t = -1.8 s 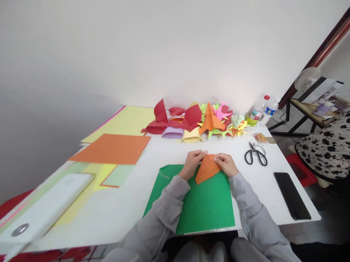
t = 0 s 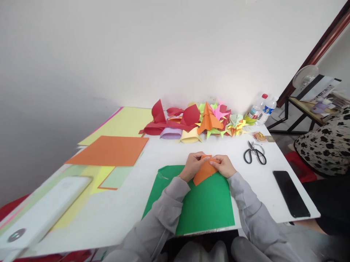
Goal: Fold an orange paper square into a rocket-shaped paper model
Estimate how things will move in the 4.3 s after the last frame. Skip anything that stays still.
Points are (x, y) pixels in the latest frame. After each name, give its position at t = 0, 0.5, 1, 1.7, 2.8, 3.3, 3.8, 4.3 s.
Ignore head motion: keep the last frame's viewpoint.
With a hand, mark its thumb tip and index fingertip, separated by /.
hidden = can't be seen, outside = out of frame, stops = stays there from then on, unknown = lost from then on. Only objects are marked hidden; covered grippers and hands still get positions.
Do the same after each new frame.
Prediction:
folded orange paper: (205, 171) (205, 171) (204, 170) (206, 173) (207, 171) (211, 162) stops
left hand: (211, 158)/(209, 162) (210, 157)/(207, 162) (208, 156)/(204, 162) (210, 156)/(206, 163) (205, 150)/(209, 158) (207, 153)/(206, 151) stops
right hand: (209, 162)/(210, 164) (210, 164)/(210, 165) (213, 162)/(211, 161) (209, 163)/(214, 166) (211, 158)/(213, 164) (217, 152)/(217, 155) (217, 153)/(216, 156) (218, 153)/(218, 158)

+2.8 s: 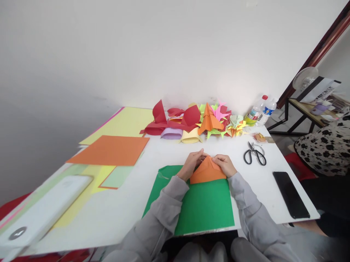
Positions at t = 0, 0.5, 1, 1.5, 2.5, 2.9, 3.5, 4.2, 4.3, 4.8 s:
folded orange paper: (207, 171) (211, 162) (211, 163) (211, 164) (213, 165) (214, 167) (213, 168) (208, 149) (208, 147) (213, 147)
left hand: (205, 150)/(209, 158) (207, 154)/(206, 152) (207, 155)/(206, 153) (207, 155)/(206, 154) (211, 160)/(210, 155) (211, 160)/(211, 162) (211, 163)/(214, 159) (204, 150)/(202, 149) (205, 151)/(203, 147) (206, 153)/(206, 156)
right hand: (212, 159)/(213, 164) (218, 153)/(217, 156) (217, 154)/(216, 157) (218, 154)/(218, 158) (215, 155)/(216, 158) (216, 155)/(214, 159) (215, 155)/(214, 158) (218, 151)/(225, 146) (214, 154)/(220, 148) (215, 158)/(217, 152)

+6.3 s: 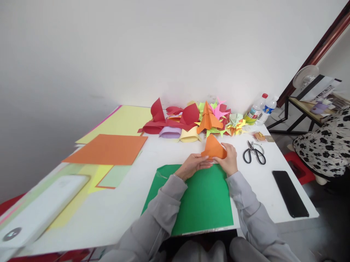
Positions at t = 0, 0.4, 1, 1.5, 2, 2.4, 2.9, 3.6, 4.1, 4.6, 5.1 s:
right hand: (213, 156)/(220, 144) (214, 157)/(219, 144) (217, 151)/(227, 141) (214, 155)/(225, 141) (214, 156)/(227, 141) (213, 156)/(225, 142) (215, 157)/(219, 144) (213, 158)/(215, 151) stops

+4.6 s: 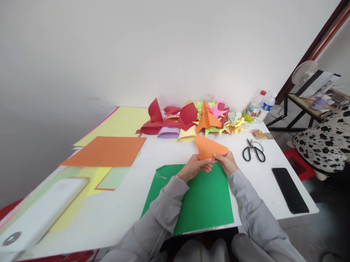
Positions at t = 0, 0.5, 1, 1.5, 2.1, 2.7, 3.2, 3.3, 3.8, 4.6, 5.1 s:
right hand: (213, 155)/(214, 152) (213, 155)/(213, 152) (208, 158)/(209, 158) (211, 155)/(212, 156) (216, 151)/(218, 152) (211, 155)/(213, 160) (214, 153)/(214, 154) (212, 155)/(212, 156) (211, 155)/(214, 158) stops

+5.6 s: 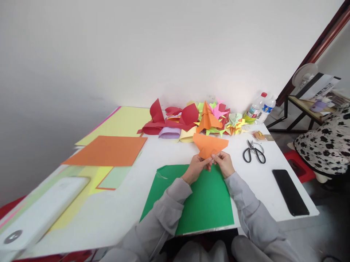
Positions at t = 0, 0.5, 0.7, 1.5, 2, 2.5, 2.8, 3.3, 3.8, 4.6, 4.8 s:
folded orange paper: (209, 146) (212, 147) (213, 147) (214, 149) (213, 148) (211, 148) (213, 149) (214, 149) (215, 147) (219, 144) (219, 144)
left hand: (214, 158)/(212, 162) (216, 161)/(213, 166) (217, 162)/(215, 165) (218, 164)/(213, 167) (216, 162)/(212, 166) (215, 161)/(212, 165) (216, 161)/(209, 169) (211, 156)/(210, 165) stops
right hand: (212, 155)/(214, 160) (212, 154)/(215, 159) (214, 154)/(215, 159) (218, 149)/(220, 161) (225, 146)/(220, 159) (215, 151)/(216, 162) (211, 154)/(216, 167) (214, 152)/(219, 165) stops

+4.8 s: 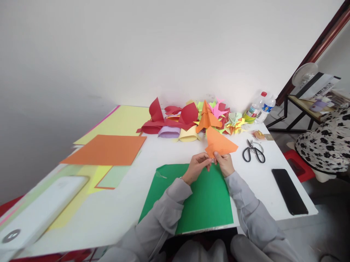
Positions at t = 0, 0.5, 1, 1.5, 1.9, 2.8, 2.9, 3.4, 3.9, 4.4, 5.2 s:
folded orange paper: (218, 143) (214, 142) (214, 163) (208, 169) (208, 169) (208, 171) (209, 172) (210, 166) (213, 171) (214, 171) (214, 165)
left hand: (213, 159)/(210, 163) (206, 152)/(204, 153) (206, 156)/(206, 155) (207, 156)/(208, 157) (209, 156)/(209, 160) (211, 157)/(211, 161) (211, 157)/(211, 161) (210, 159)/(207, 162) (214, 164)/(205, 168) (213, 164)/(204, 168) (210, 156)/(209, 159)
right hand: (215, 152)/(217, 164) (209, 157)/(212, 160) (231, 142)/(225, 146) (213, 156)/(213, 158) (211, 159)/(212, 160) (209, 160)/(212, 161) (209, 161)/(211, 162) (212, 156)/(215, 159) (212, 155)/(215, 159) (210, 157)/(215, 161) (216, 151)/(219, 157)

